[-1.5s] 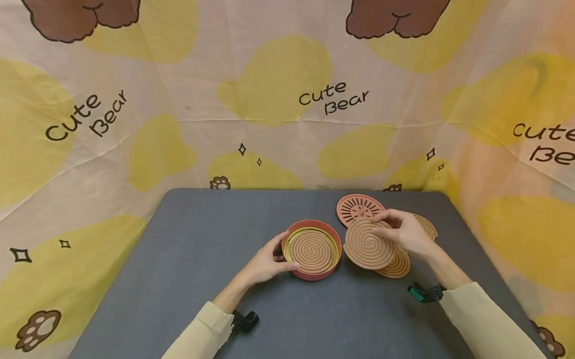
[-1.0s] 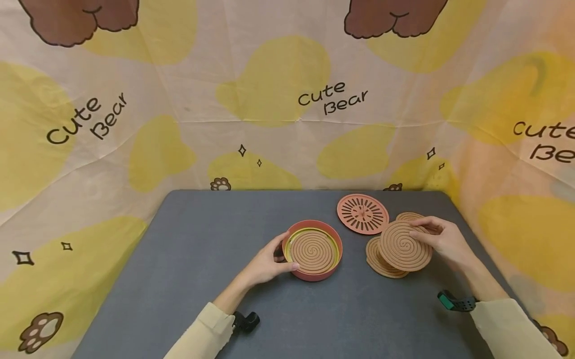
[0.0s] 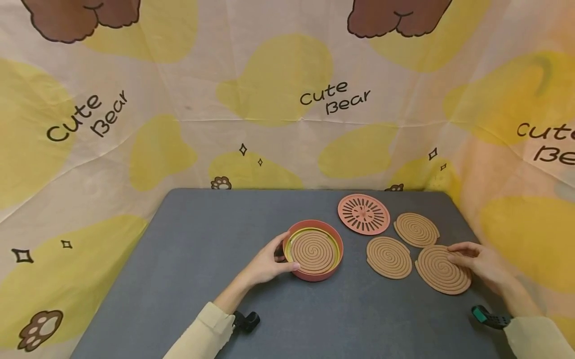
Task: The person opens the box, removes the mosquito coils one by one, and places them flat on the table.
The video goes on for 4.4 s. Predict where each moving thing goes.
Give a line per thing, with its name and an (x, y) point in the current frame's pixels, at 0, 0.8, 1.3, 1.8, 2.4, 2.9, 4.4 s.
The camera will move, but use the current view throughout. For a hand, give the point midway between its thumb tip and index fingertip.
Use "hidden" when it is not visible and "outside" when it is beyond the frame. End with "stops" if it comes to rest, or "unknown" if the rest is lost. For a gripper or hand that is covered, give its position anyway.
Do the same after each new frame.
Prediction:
left hand: (291, 247) (291, 248) (292, 248) (292, 248) (291, 248) (292, 248) (286, 236)
right hand: (443, 255) (431, 248) (402, 237) (371, 231) (348, 235) (335, 241) (332, 244)

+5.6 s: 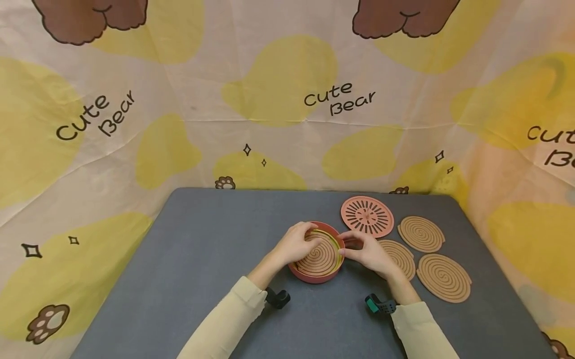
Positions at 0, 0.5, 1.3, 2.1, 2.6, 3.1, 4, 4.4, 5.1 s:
brown spiral mosquito coil: (315, 253) (316, 254) (317, 254) (317, 253) (312, 248) (296, 232) (248, 222) (233, 229) (213, 237)
left hand: (317, 234) (318, 234) (319, 239) (318, 237) (313, 229) (294, 213) (240, 204) (223, 212) (201, 222)

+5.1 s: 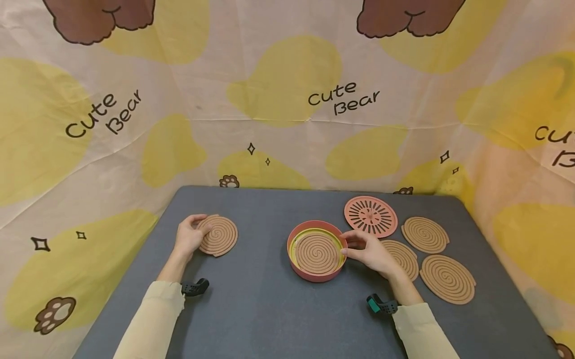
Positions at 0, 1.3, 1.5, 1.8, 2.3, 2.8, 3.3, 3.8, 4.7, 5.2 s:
left hand: (205, 220) (230, 215) (241, 215) (251, 215) (275, 215) (295, 219) (315, 225) (323, 232) (323, 239) (324, 238)

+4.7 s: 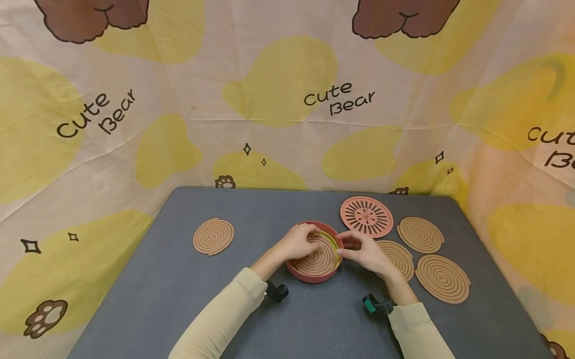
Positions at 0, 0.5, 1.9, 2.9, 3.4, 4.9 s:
brown spiral mosquito coil: (314, 254) (314, 253) (312, 250) (285, 230) (261, 220) (258, 235)
left hand: (319, 240) (319, 239) (313, 234) (284, 215) (258, 206) (256, 221)

